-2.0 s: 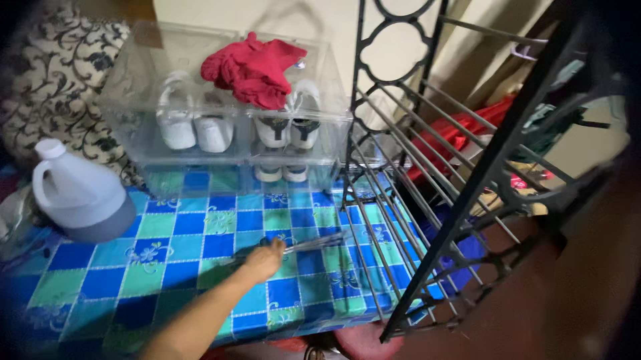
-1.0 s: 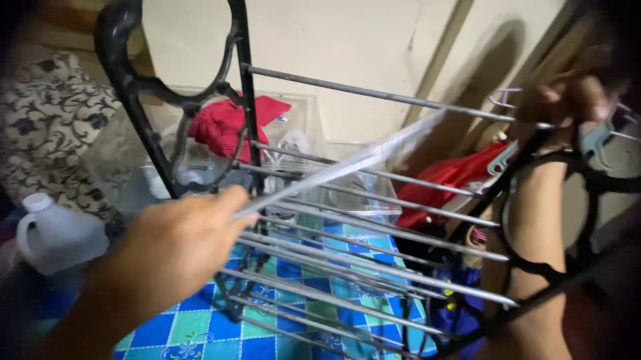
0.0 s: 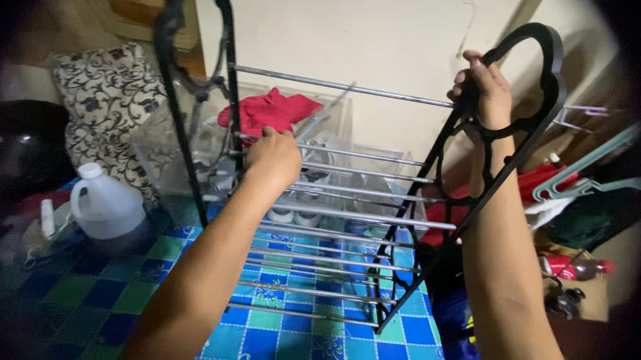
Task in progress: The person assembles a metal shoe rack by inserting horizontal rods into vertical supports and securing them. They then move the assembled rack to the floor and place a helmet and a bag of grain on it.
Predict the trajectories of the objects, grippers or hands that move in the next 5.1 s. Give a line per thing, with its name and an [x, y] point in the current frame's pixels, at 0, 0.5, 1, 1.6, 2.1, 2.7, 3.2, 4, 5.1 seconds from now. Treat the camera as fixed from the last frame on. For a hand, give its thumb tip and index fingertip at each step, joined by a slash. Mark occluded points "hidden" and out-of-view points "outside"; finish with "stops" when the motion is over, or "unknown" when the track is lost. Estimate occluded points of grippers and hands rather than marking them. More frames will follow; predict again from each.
black metal shoe rack: [335, 200] [323, 198] [322, 194] [324, 194] [324, 194] [326, 194] [326, 188] stops
gray metal rod: [290, 138] [271, 141] [280, 143] [314, 123] [268, 74] [310, 97] [317, 86] [325, 89] [338, 91]
gray metal rod: [280, 145] [259, 143] [252, 140] [251, 150] stops
gray metal rod: [280, 145] [259, 143] [252, 140] [251, 150] stops
left hand: [288, 149]/[281, 138] [260, 156]/[248, 146] [268, 146]/[276, 147] [295, 144]/[289, 133] [403, 95]/[403, 94] [429, 109]/[431, 116] [436, 111]/[431, 115] [438, 114]/[433, 117] [202, 63]/[210, 68]
right hand: [477, 62]/[467, 57] [579, 113]/[555, 87] [521, 103]/[517, 85] [466, 86]/[443, 97] [501, 158]/[476, 167] [472, 107]/[460, 114] [475, 113]/[461, 117] [479, 114]/[465, 123] [227, 79]/[223, 66]

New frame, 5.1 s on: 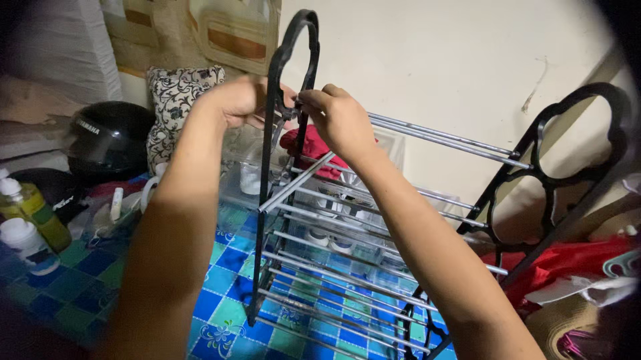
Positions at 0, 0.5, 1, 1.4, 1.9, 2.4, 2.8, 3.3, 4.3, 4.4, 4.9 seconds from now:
gray metal rod: [406, 131] [411, 136] [413, 136] [411, 136] [410, 135] [409, 135] [409, 134] [419, 132] stops
gray metal rod: [298, 180] [298, 180] [298, 180] [298, 180] [298, 180] [298, 180] [298, 180] [298, 180] [322, 176] [320, 179] [333, 187]
gray metal rod: [298, 180] [298, 180] [298, 180] [298, 180] [298, 180] [298, 180] [298, 180] [298, 180] [322, 176] [320, 179] [333, 187]
left hand: [285, 92]/[290, 97] [288, 95]/[295, 102] [289, 99]/[295, 106] [293, 97]/[291, 107] [293, 99]/[287, 109] [297, 92]/[298, 106] [299, 92]/[301, 110] [306, 130]/[306, 133] [330, 174]/[326, 162] [334, 175]/[331, 170] [352, 195]/[347, 195]
right hand: [305, 109]/[304, 97] [309, 114]/[304, 107] [308, 111]/[305, 104] [309, 111]/[304, 101] [309, 107]/[303, 103] [308, 106]/[309, 106] [309, 108]/[307, 105] [351, 108]/[360, 74] [556, 197]/[561, 176] [555, 198]/[560, 179] [552, 226]/[557, 229]

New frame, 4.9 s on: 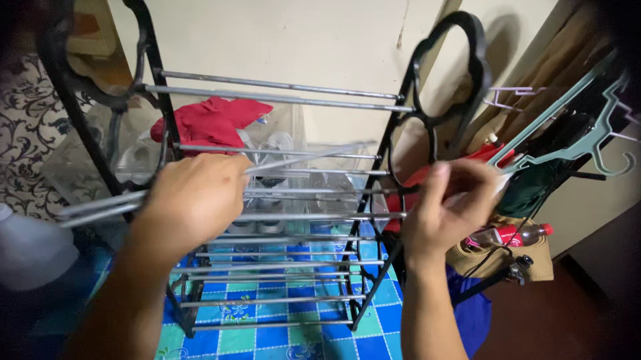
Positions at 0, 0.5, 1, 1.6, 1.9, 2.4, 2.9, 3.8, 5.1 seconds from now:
gray metal rod: [215, 180] [299, 174] [247, 122] [248, 137] [249, 132] [244, 125] [253, 148] [247, 114] [274, 116]
gray metal rod: [215, 180] [309, 171] [473, 186] [427, 218] [428, 215] [428, 217] [433, 221] [439, 221] [287, 151]
left hand: [241, 183]/[237, 183] [279, 185]/[281, 175] [302, 107]/[306, 99] [324, 128]/[332, 123] [330, 127]/[340, 123] [345, 127]/[355, 120] [392, 131]/[385, 133] [397, 127]/[393, 130] [102, 79]/[61, 51]
right hand: [433, 160]/[437, 162] [388, 109]/[369, 114] [465, 118]/[461, 109] [427, 143]/[421, 117] [427, 142]/[417, 123] [427, 141]/[417, 126] [430, 143]/[424, 125] [433, 150]/[430, 131] [160, 126]/[173, 101]

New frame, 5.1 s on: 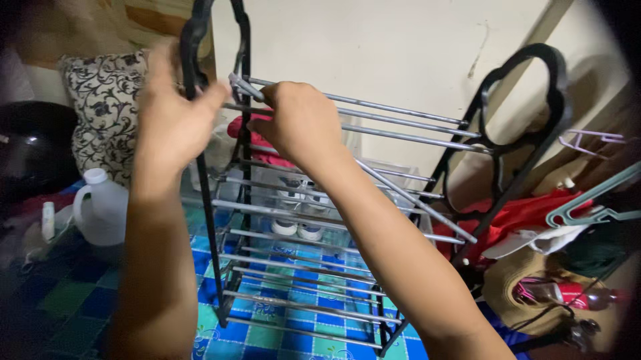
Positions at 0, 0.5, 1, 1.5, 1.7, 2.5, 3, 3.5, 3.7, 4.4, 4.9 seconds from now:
gray metal rod: [356, 129] [347, 117] [352, 123] [356, 125] [355, 127] [349, 128] stops
gray metal rod: [356, 163] [332, 124] [332, 125] [332, 129] [332, 130] [325, 133] [457, 127] [319, 177] [333, 168] [333, 157] [326, 147]
left hand: [222, 80]/[198, 55] [216, 95]/[222, 96] [215, 93]/[224, 86] [215, 93]/[227, 85] [215, 94]/[224, 91] [226, 106]/[201, 83] [473, 138]/[503, 73] [417, 156]/[421, 144] [426, 176]/[439, 167] [471, 181]/[468, 176] [485, 182]/[452, 184]
right hand: [253, 124]/[266, 104] [240, 95]/[252, 94] [244, 102]/[256, 100] [245, 102]/[258, 101] [247, 105]/[257, 101] [231, 89]/[253, 86] outside/[625, 31] [538, 181]/[557, 158] [502, 189]/[519, 165] [501, 190]/[508, 168] [502, 191]/[507, 171]

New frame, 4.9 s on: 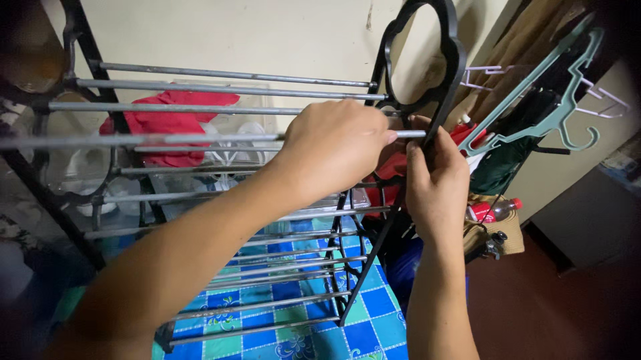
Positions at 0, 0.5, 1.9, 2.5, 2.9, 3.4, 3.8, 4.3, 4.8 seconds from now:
black metal shoe rack: [245, 205] [246, 200] [240, 215] [235, 218] [232, 216] [235, 215] [235, 213] [230, 213] [229, 212]
gray metal rod: [215, 138] [215, 134] [246, 138] [242, 139] [242, 141] [252, 138] stops
left hand: [394, 140]/[365, 149] [396, 140]/[374, 144] [10, 156]/outside [24, 156]/outside [25, 153]/[2, 108] [42, 151]/[21, 103] [45, 154]/[24, 107] [48, 148]/[31, 130] [56, 139]/outside
right hand: [412, 144]/[413, 123] [412, 143]/[412, 121] [78, 148]/[19, 129] [65, 148]/[26, 128] [59, 149]/[23, 130] [65, 142]/[43, 126] [63, 144]/[37, 124] [64, 142]/[62, 130] [169, 124]/[180, 70]

